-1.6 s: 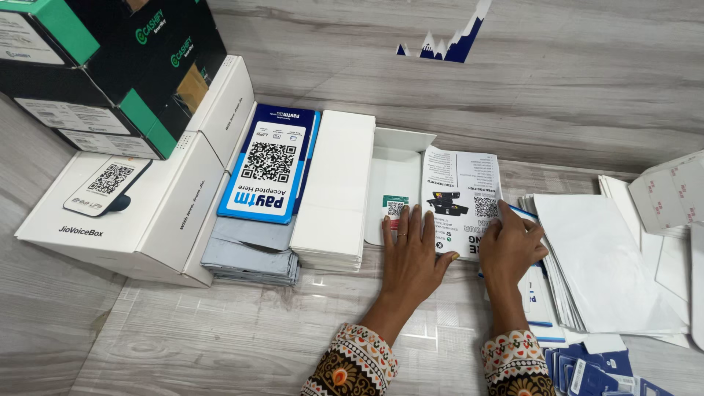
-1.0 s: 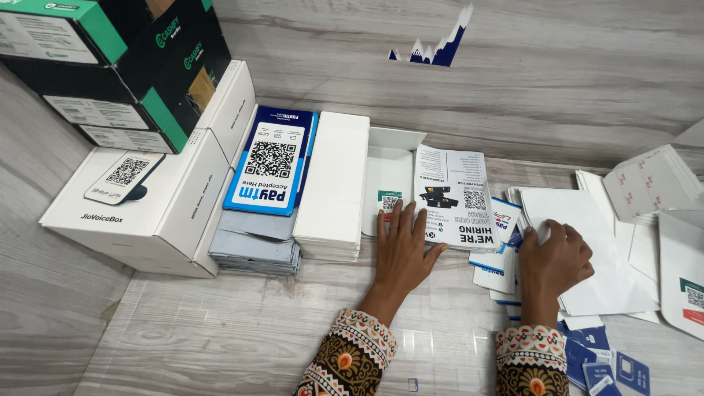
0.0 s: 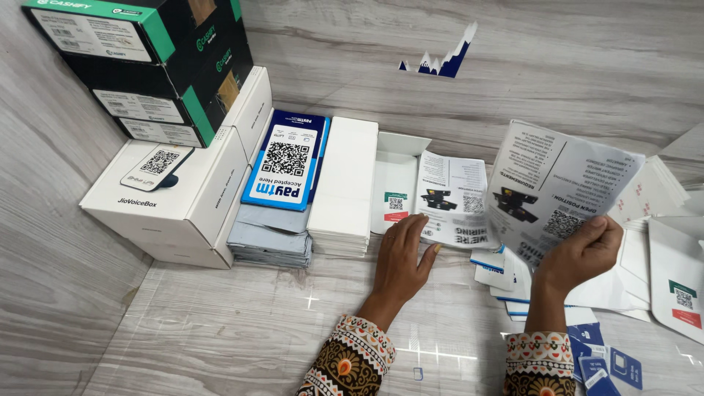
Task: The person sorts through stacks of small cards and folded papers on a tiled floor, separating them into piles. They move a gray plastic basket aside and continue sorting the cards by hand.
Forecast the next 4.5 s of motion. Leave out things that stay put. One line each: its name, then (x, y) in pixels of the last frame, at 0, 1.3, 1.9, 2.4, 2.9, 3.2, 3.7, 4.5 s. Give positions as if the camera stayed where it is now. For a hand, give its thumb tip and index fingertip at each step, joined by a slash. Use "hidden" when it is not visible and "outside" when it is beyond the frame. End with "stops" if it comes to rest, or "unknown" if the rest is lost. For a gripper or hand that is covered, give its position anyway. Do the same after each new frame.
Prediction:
bunch of hiring flyers: (556, 198) (515, 204) (519, 190) (468, 195) (454, 200) stops
bunch of hiring flyers: (452, 200) (423, 198) (441, 190) (426, 178) hidden hidden hidden hidden
left hand: (437, 246)/(425, 217) (409, 234)/(401, 199) (450, 231)/(456, 223) (428, 211)/(409, 184) (435, 215)/(410, 185) (455, 225)/(429, 188) (465, 250)/(450, 205) (462, 251)/(448, 212)
right hand: (606, 217)/(583, 224) (512, 239)/(527, 223) (532, 224)/(539, 204) (492, 212)/(503, 197) (477, 204)/(491, 195) (485, 198)/(496, 189) (485, 196)/(493, 185) (475, 223)/(497, 196)

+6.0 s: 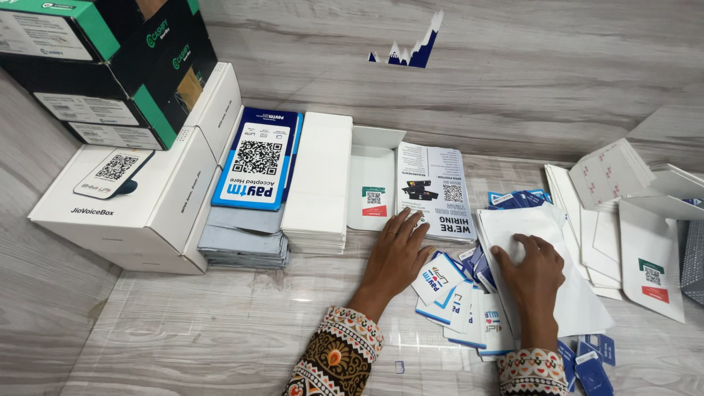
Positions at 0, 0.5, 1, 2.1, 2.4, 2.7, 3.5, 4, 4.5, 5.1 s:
bunch of hiring flyers: (544, 270) (544, 272) (545, 273) (541, 269) (471, 202) (440, 218) (436, 195) stops
left hand: (433, 249)/(425, 226) (428, 255)/(423, 237) (425, 256)/(421, 238) (421, 253)/(420, 235) (409, 240)/(392, 207) (387, 234)/(378, 207) (422, 250)/(397, 210) (412, 237)/(396, 213) (413, 233)/(396, 207) (406, 238)/(401, 218)
right hand: (495, 251)/(519, 239) (492, 262)/(516, 248) (492, 263)/(511, 244) (515, 250)/(511, 241) (518, 222)/(523, 203) (463, 228)/(466, 210) (464, 213)/(482, 197) (454, 203)/(473, 187) (498, 209)/(509, 196) (498, 239)/(507, 229)

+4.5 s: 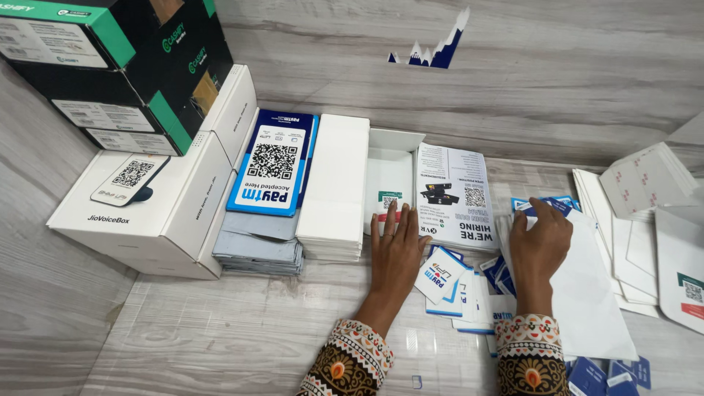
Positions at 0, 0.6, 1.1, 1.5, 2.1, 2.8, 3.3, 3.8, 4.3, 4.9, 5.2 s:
bunch of hiring flyers: (577, 284) (574, 288) (491, 211) (461, 211) (462, 195) (451, 194) (456, 199) (456, 199) (456, 199) (456, 199) (424, 196)
bunch of hiring flyers: hidden hidden (577, 293) (577, 293) (577, 293) (577, 293) (573, 293) (585, 293) (522, 226) (471, 233) (533, 191)
left hand: (431, 238)/(413, 211) (424, 243)/(419, 222) (423, 247)/(400, 209) (412, 238)/(396, 204) (436, 249)/(411, 210) (430, 239)/(416, 212) (430, 244)/(422, 215) (428, 249)/(424, 223) (420, 248)/(407, 214) (415, 242)/(403, 216) (396, 238)/(398, 205)
right hand: (521, 213)/(534, 200) (521, 244)/(530, 234) (542, 207)/(539, 192) (472, 234)/(482, 198) (489, 217)/(508, 198) (476, 214)/(491, 200) (501, 247)/(528, 233) (539, 242)/(538, 236) (585, 217)/(575, 214) (473, 242)/(476, 227) (523, 228)/(533, 208)

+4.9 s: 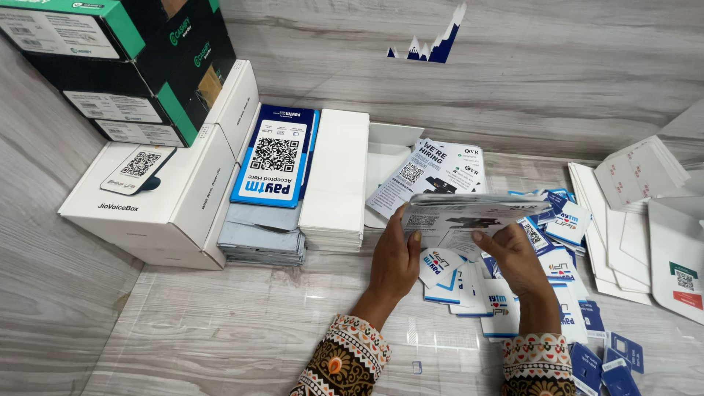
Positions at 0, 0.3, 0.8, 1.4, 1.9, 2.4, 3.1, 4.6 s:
bunch of hiring flyers: (418, 185) (425, 189) (442, 186) (424, 169) hidden hidden hidden hidden
bunch of hiring flyers: (471, 222) (530, 182) (544, 177) (467, 187) (454, 185) stops
white folded QR stand: (678, 259) (678, 259) (678, 259) (678, 259) (678, 259) (678, 259) (671, 243) (548, 257)
stack of white folded QR stands: hidden hidden hidden hidden hidden hidden outside (637, 199)
left hand: (416, 233)/(405, 208) (397, 230)/(400, 198) (440, 229)/(445, 222) (436, 206)/(412, 184) (454, 222)/(413, 188) (452, 222)/(419, 187) (453, 223)/(423, 188) (456, 222)/(429, 189)
right hand: (472, 234)/(475, 219) (521, 220)/(531, 201) (528, 216)/(535, 195) (485, 203)/(498, 185) (484, 187)/(493, 173) (573, 188)/(599, 180) (632, 243)/(695, 253) (639, 240)/(639, 227)

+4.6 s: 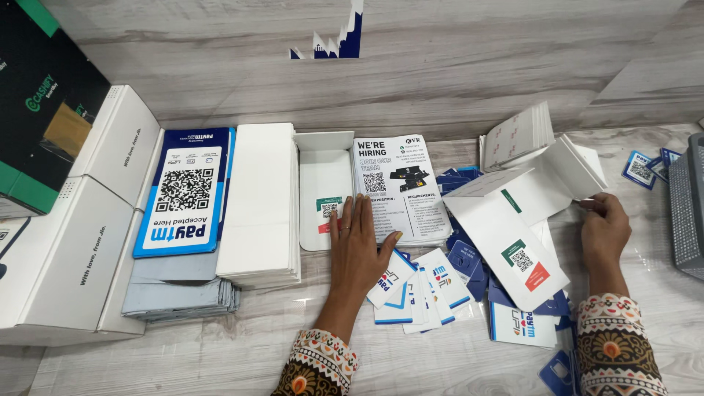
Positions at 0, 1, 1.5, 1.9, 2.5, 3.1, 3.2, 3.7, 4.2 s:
gray plastic basket: (690, 209) (594, 122) (418, 191) (411, 191) (406, 201) (409, 206) (411, 206) (417, 195) (420, 192)
white folded QR stand: (506, 242) (517, 252) stops
white folded QR stand: (533, 185) (548, 180) stops
small blue QR cards: (655, 167) (655, 167) (655, 167) (655, 167) (681, 161) (663, 153) (650, 158) (592, 248) (582, 255)
left hand: (399, 233)/(365, 200) (392, 234)/(363, 197) (372, 247)/(334, 209) (361, 245)/(331, 217) (356, 241)/(333, 216) (356, 248)/(329, 223) (358, 246)/(331, 221) (366, 240)/(337, 215) (366, 239)/(340, 210)
right hand: (590, 213)/(588, 198) (588, 236)/(605, 245) (407, 325)/(396, 292) (592, 217)/(627, 192) (627, 156)/(680, 147) (634, 156)/(655, 149) (629, 164)/(649, 155) (680, 191)/(669, 193) (575, 204)/(586, 194)

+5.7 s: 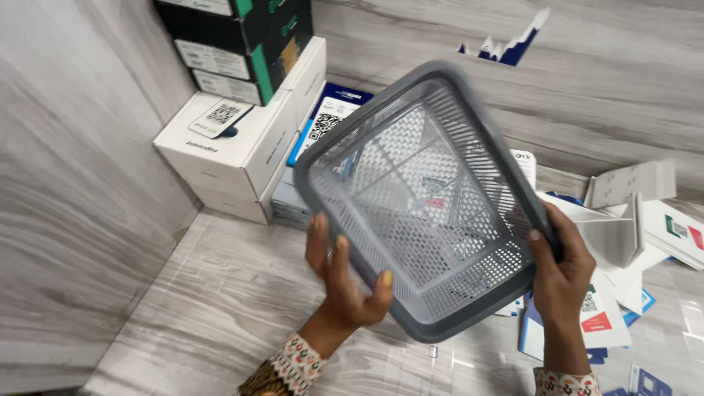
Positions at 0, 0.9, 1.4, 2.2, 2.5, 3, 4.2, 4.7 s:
gray plastic basket: (424, 200) (236, 289) (229, 281) stops
white folded QR stand: (596, 286) (596, 286) (596, 286) (596, 258) (598, 280) (602, 232) stops
white folded QR stand: (572, 218) (572, 218) (572, 218) (572, 218) (590, 217) (498, 189) (439, 164) (441, 166)
left hand: (383, 276)/(341, 236) (177, 347)/(192, 323) (403, 374)/(407, 377) (523, 250)/(503, 208) (533, 270)/(526, 234) (427, 209)/(432, 189) (438, 207)/(444, 191) (444, 211)/(450, 193)
right hand: (530, 233)/(541, 205) (325, 216)/(320, 210) (483, 221)/(487, 211) (543, 260)/(617, 230) (582, 230)/(606, 231) (504, 166)/(488, 180) (444, 224)/(447, 198) (445, 221)/(446, 196)

